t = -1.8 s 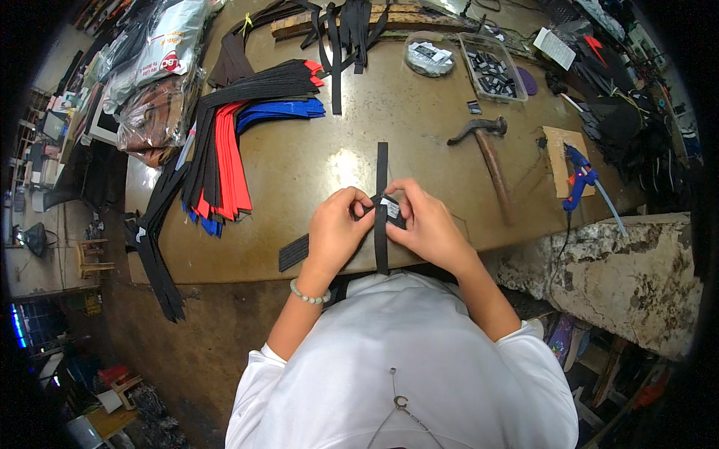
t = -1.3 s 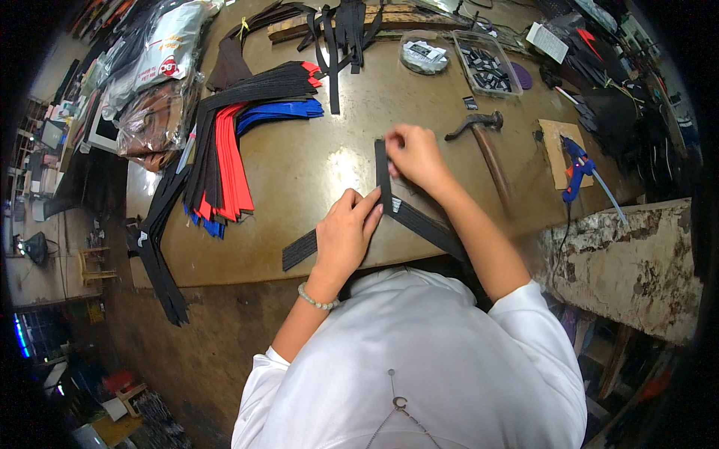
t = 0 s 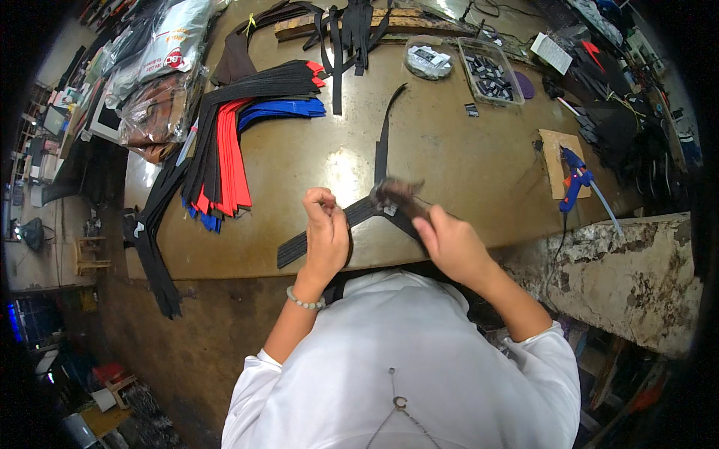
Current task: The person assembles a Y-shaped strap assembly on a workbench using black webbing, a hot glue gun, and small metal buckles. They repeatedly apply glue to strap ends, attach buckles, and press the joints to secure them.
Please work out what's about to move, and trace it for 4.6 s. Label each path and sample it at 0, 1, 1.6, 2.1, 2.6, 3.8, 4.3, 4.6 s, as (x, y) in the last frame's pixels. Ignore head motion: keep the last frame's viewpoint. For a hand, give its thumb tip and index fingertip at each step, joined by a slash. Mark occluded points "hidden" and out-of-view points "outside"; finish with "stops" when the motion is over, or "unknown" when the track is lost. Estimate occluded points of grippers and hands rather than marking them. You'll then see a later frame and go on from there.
hammer with wooden handle: (411, 204) (464, 165) (464, 165) (464, 165) (464, 165) (397, 220) (418, 190) (502, 163)
left hand: (335, 207)/(327, 194) (335, 425)/(342, 390) outside outside/(411, 439) outside/(399, 437) outside/(403, 436) outside/(376, 431) (381, 239)/(367, 239)
right hand: (418, 226)/(433, 223) (494, 419)/(475, 432) (526, 409)/(526, 417) (425, 249)/(421, 229) (398, 216)/(409, 189) (401, 238)/(410, 210) (421, 204)/(428, 180) (499, 182)/(509, 160)

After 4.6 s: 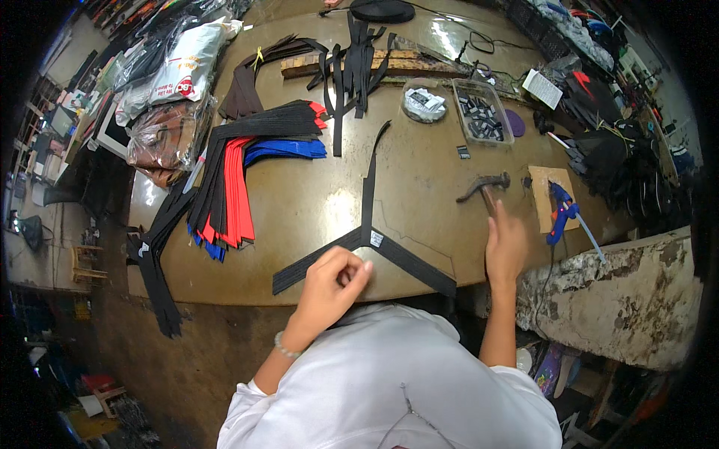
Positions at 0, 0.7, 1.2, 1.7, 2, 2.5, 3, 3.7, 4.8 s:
black Y-shaped strap assembly with white label: (366, 236) (368, 238) (164, 205) (146, 253) stops
blue hot glue gun: (564, 210) (564, 210) (564, 210) (564, 210) (564, 210) (564, 210) (564, 210) (564, 194) (397, 188)
long narrow black webbing strip: (338, 110) (338, 110) (338, 110) (338, 110) (340, 99) (360, 211) (360, 205) (356, 191) (356, 191)
left hand: (374, 276)/(362, 275) (360, 253)/(351, 236) (150, 239)/(144, 231) (184, 197)/(181, 192) (348, 148)/(332, 148) (353, 282)/(350, 282) (365, 291)/(365, 273) (369, 302)/(366, 277) (368, 302)/(364, 274)
right hand: (487, 219)/(497, 199) (491, 222)/(499, 204) (496, 220)/(504, 203) (493, 222)/(502, 205) (491, 221)/(500, 202) (363, 222)/(350, 221) (351, 125)/(358, 113) (541, 192)/(552, 196) (425, 198)/(421, 173)

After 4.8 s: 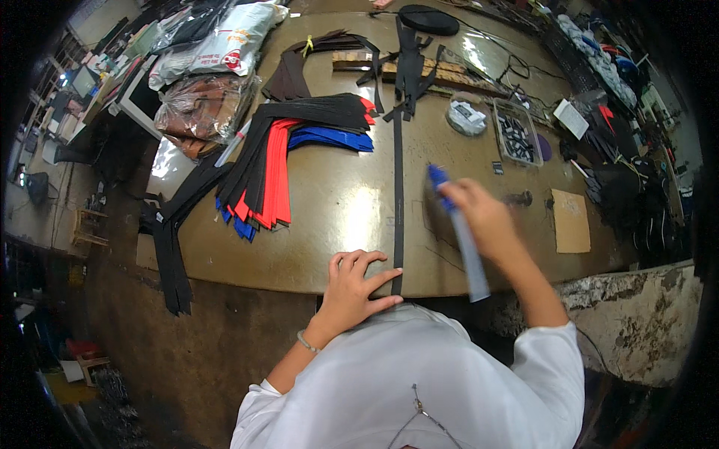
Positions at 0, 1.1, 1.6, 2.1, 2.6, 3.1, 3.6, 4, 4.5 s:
blue hot glue gun: (444, 191) (589, 226) (589, 226) (574, 227) (579, 231) stops
black V-shaped strap piece: hidden (259, 110) (246, 78) (288, 166) (370, 209) (402, 211) (396, 215) stops
left hand: (395, 299)/(397, 271) (247, 119)/(236, 108) (230, 95)/(216, 76) (243, 163)/(235, 141) (352, 210)/(350, 191) (392, 215)/(388, 204) (384, 216)/(381, 208) (380, 226)/(394, 211) (381, 223)/(392, 213)

